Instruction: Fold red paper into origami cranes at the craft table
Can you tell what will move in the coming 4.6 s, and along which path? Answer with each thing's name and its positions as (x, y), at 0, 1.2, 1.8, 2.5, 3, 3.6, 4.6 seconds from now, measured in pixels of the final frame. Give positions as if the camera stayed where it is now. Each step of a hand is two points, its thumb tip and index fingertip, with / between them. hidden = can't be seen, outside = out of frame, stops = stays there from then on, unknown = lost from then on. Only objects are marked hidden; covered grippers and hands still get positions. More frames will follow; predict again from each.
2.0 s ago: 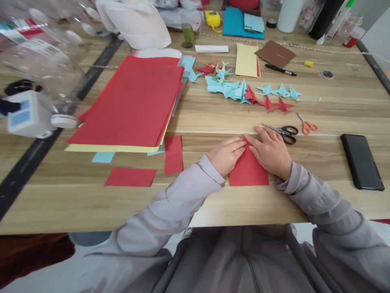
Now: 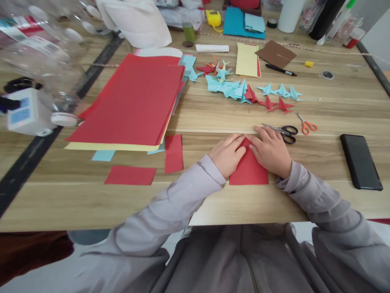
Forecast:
red folded paper sheet: (249, 165) (247, 164) (243, 174) (243, 176) (236, 175) (237, 177) (241, 171)
left hand: (242, 151)/(245, 148) (244, 146)/(236, 145) (249, 150)/(251, 156) (250, 149)/(251, 155) (246, 152)/(245, 158) (247, 153)/(245, 160) (247, 143)/(247, 148)
right hand: (251, 145)/(246, 135) (251, 145)/(245, 135) (253, 148)/(249, 152) (254, 149)/(254, 153) (258, 155)/(259, 156) (255, 154)/(257, 156) (263, 147)/(266, 149)

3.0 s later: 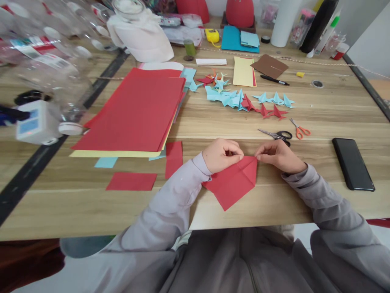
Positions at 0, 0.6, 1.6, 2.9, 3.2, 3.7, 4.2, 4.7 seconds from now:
red folded paper sheet: (233, 179) (235, 181) (238, 175) (246, 178) (245, 162) (247, 184) (259, 177) (257, 167)
left hand: (243, 156)/(242, 162) (244, 158)/(242, 164) (244, 147)/(243, 153) (248, 149)/(245, 153) (237, 136)/(235, 139) (247, 155)/(246, 159) (243, 157)/(243, 161) (244, 143)/(242, 143)
right hand: (255, 159)/(256, 160) (251, 158)/(254, 160) (259, 151)/(262, 153) (254, 160)/(257, 165) (260, 145)/(263, 151) (249, 161)/(253, 164) (253, 158)/(257, 160) (255, 147)/(260, 149)

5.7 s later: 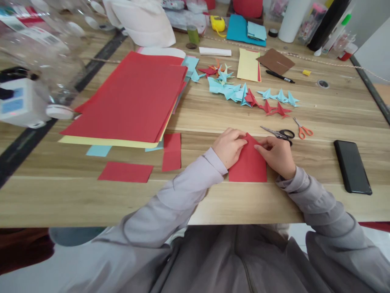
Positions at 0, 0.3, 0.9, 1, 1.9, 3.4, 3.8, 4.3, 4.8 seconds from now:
right hand: (256, 146)/(258, 148) (256, 147)/(258, 148) (257, 146)/(258, 148) (257, 146)/(257, 150) (256, 147)/(255, 153) (254, 152)/(246, 146) (252, 157)/(245, 152) stops

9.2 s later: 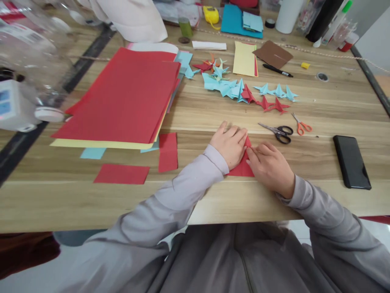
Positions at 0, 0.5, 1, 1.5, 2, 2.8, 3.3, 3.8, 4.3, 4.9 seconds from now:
red folded paper sheet: (244, 162) (247, 160) (246, 160) (248, 162) (247, 160) (247, 155) stops
left hand: (246, 146)/(251, 135) (247, 145)/(250, 134) (247, 149)/(247, 148) (246, 147)/(245, 149) (246, 147)/(246, 144) (244, 138)/(249, 131) (243, 138)/(246, 123) (238, 141)/(233, 137) (238, 144)/(234, 139) (236, 142)/(235, 141)
right hand: (247, 159)/(247, 150) (254, 169)/(252, 163) (241, 158)/(245, 139) (241, 142)/(243, 131) (245, 149)/(245, 138) (251, 162)/(248, 150) (255, 148)/(255, 152) (250, 139)/(245, 140) stops

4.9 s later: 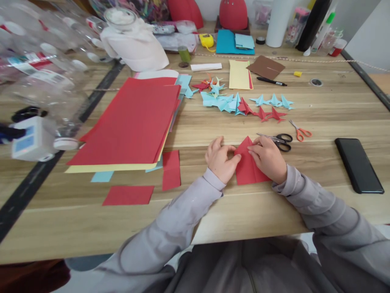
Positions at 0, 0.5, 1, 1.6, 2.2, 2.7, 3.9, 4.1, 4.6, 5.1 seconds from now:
left hand: (237, 153)/(236, 152) (242, 157)/(243, 158) (235, 153)/(242, 142) (234, 151)/(243, 142) (240, 150)/(247, 146) (246, 151)/(249, 145) (247, 154)/(250, 149) stops
right hand: (250, 149)/(246, 152) (250, 150)/(244, 153) (248, 152)/(244, 149) (249, 151)/(241, 151) (250, 149)/(244, 149) (250, 149)/(245, 139) stops

